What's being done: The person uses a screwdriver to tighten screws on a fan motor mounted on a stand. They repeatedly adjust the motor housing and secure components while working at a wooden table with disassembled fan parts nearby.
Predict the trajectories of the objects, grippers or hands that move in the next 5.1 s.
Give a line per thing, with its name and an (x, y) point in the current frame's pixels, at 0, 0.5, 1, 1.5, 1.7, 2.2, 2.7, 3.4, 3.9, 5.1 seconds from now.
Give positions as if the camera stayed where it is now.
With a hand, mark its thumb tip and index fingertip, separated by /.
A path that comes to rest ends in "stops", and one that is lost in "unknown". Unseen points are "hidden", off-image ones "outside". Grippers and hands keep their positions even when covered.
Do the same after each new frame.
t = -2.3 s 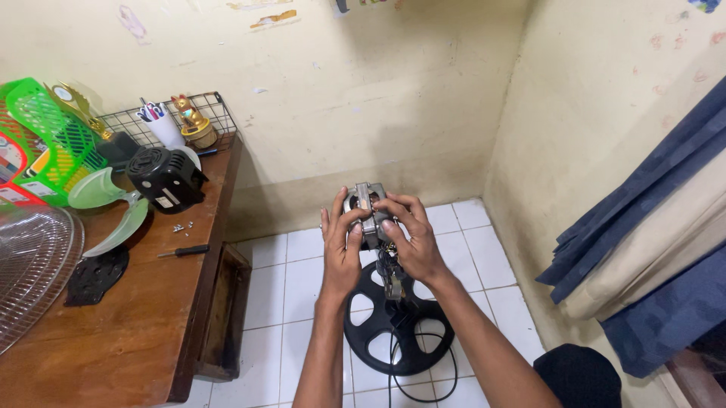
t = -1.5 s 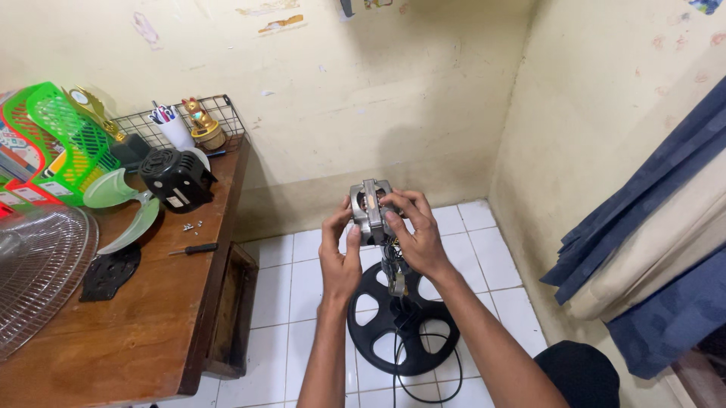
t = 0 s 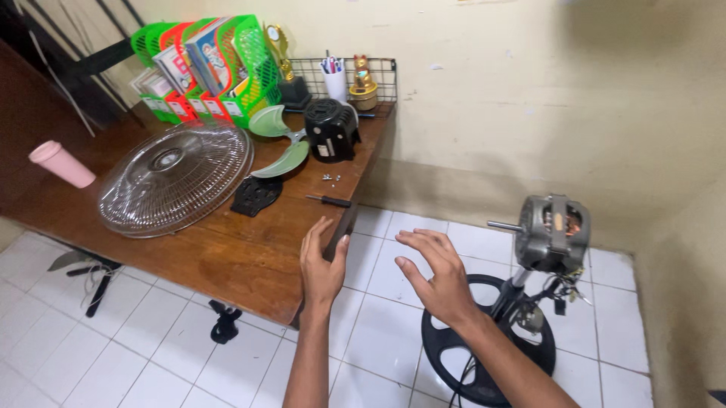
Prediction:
black-handled screwdriver: (330, 201) (330, 201) (332, 196) (361, 223) (397, 236) (452, 268) (462, 261) (474, 243) (486, 238) (476, 239)
left hand: (344, 239)/(330, 221) (334, 227)/(319, 211) (332, 227)/(322, 217) (327, 228)/(320, 224) (326, 229)/(321, 225) (451, 286)/(451, 268) (474, 269)/(478, 270) (485, 251)/(482, 240) (495, 245)/(500, 228) (477, 233)/(469, 224)
right hand: (399, 261)/(399, 240) (343, 220)/(345, 205) (340, 204)/(343, 193) (370, 232)/(372, 224) (408, 252)/(408, 242) (477, 293)/(478, 287) (575, 263)/(578, 257) (570, 255)/(579, 240) (570, 254)/(579, 242) (576, 253)/(589, 244)

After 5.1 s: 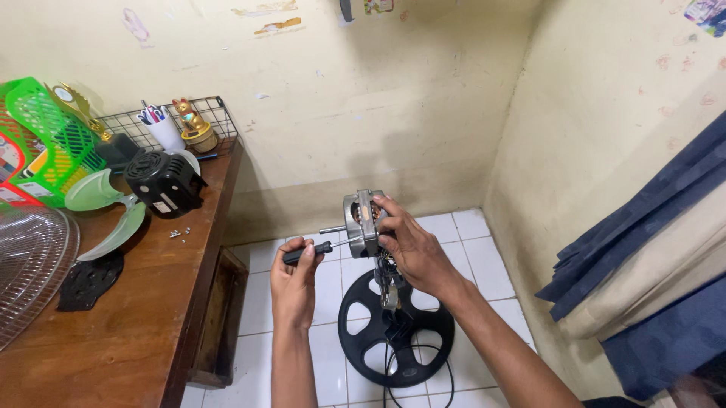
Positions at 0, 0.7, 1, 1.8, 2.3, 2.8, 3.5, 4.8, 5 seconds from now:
left hand: (307, 247)/(303, 240) (295, 246)/(295, 233) (292, 242)/(295, 233) (298, 234)/(300, 244) (299, 238)/(303, 233) (307, 235)/(301, 244) (299, 230)/(299, 236) (310, 247)/(305, 251) (313, 250)/(306, 243)

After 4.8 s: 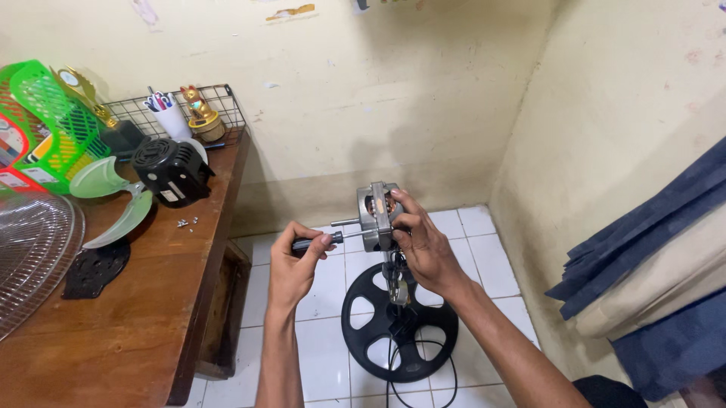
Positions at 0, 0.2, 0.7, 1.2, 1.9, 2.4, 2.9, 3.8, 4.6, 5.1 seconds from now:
black-handled screwdriver: (331, 239) (332, 240) (333, 238) (333, 238) (335, 240) (337, 240) (338, 241) (339, 242) (339, 241) (340, 253)
left hand: (328, 237)/(322, 241) (330, 239)/(323, 233) (330, 233)/(331, 239) (325, 224)/(332, 232) (338, 243)/(340, 237) (331, 231)/(332, 253) (336, 228)/(332, 261) (345, 243)/(340, 238) (347, 247)/(340, 234) (341, 235)/(342, 269)

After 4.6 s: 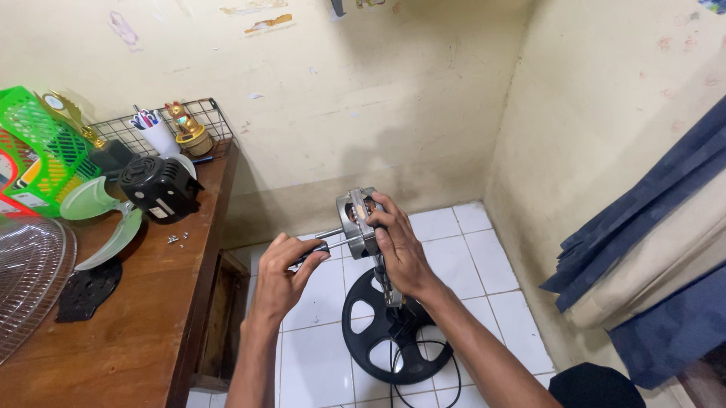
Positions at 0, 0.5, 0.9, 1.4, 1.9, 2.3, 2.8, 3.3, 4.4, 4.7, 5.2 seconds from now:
black-handled screwdriver: (320, 249) (324, 261) (335, 250) (326, 252) (330, 255) (326, 252) (322, 252) (332, 248) (324, 252) (328, 254) (335, 248)
left hand: (328, 255)/(321, 242) (323, 243)/(327, 276) (334, 244)/(314, 273) (337, 255)/(317, 259) (333, 245)/(337, 274) (339, 255)/(324, 266) (340, 257)/(316, 260) (337, 244)/(327, 260) (340, 253)/(326, 252) (333, 240)/(336, 269) (339, 249)/(318, 266)

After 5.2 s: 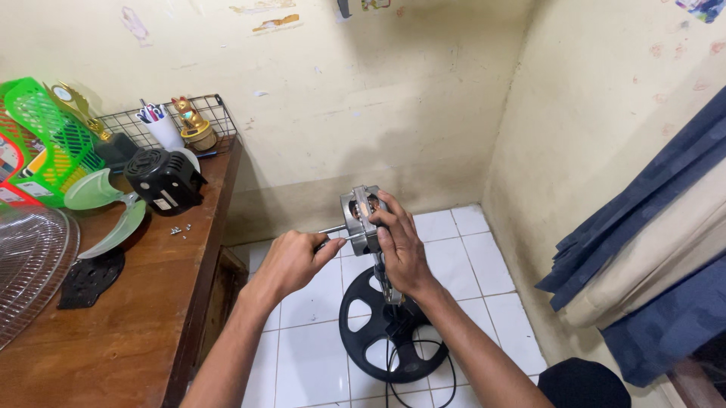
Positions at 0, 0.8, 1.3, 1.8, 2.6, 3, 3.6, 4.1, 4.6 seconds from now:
black-handled screwdriver: (337, 241) (339, 243) (336, 242) (340, 240) (336, 245) (326, 245) (319, 257) (332, 327) (321, 359)
left hand: (341, 242)/(320, 259) (341, 237)/(325, 250) (333, 231)/(321, 257) (334, 228)/(320, 246) (339, 245)/(320, 263) (343, 247)/(316, 254) (337, 254)/(317, 263) (330, 330)/(349, 329) (328, 366)/(328, 352)
right hand: (382, 229)/(372, 216) (381, 231)/(371, 219) (383, 230)/(372, 218) (383, 227)/(373, 216) (378, 231)/(369, 218) (381, 230)/(371, 218) (380, 233)/(370, 216) (375, 364)/(370, 353) (332, 385)/(328, 363)

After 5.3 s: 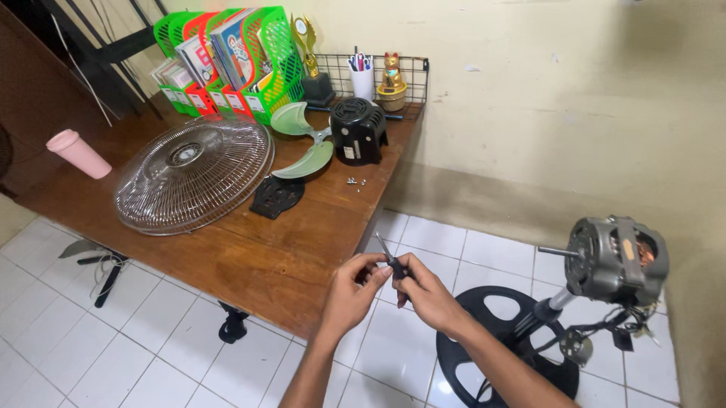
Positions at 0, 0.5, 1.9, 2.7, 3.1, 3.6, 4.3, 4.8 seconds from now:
black-handled screwdriver: (395, 265) (371, 190) (363, 192) (513, 321) outside outside outside outside
small silver screw: hidden hidden (333, 173) (445, 285) (567, 391) outside outside outside
left hand: (388, 271)/(387, 260) (340, 200)/(337, 197) (330, 175)/(327, 179) (440, 293)/(438, 284) (560, 397)/(557, 378) outside outside outside
right hand: (397, 278)/(391, 276) (357, 202)/(370, 196) (357, 199)/(367, 195) (486, 309)/(477, 320) (594, 397)/(578, 393) outside outside outside

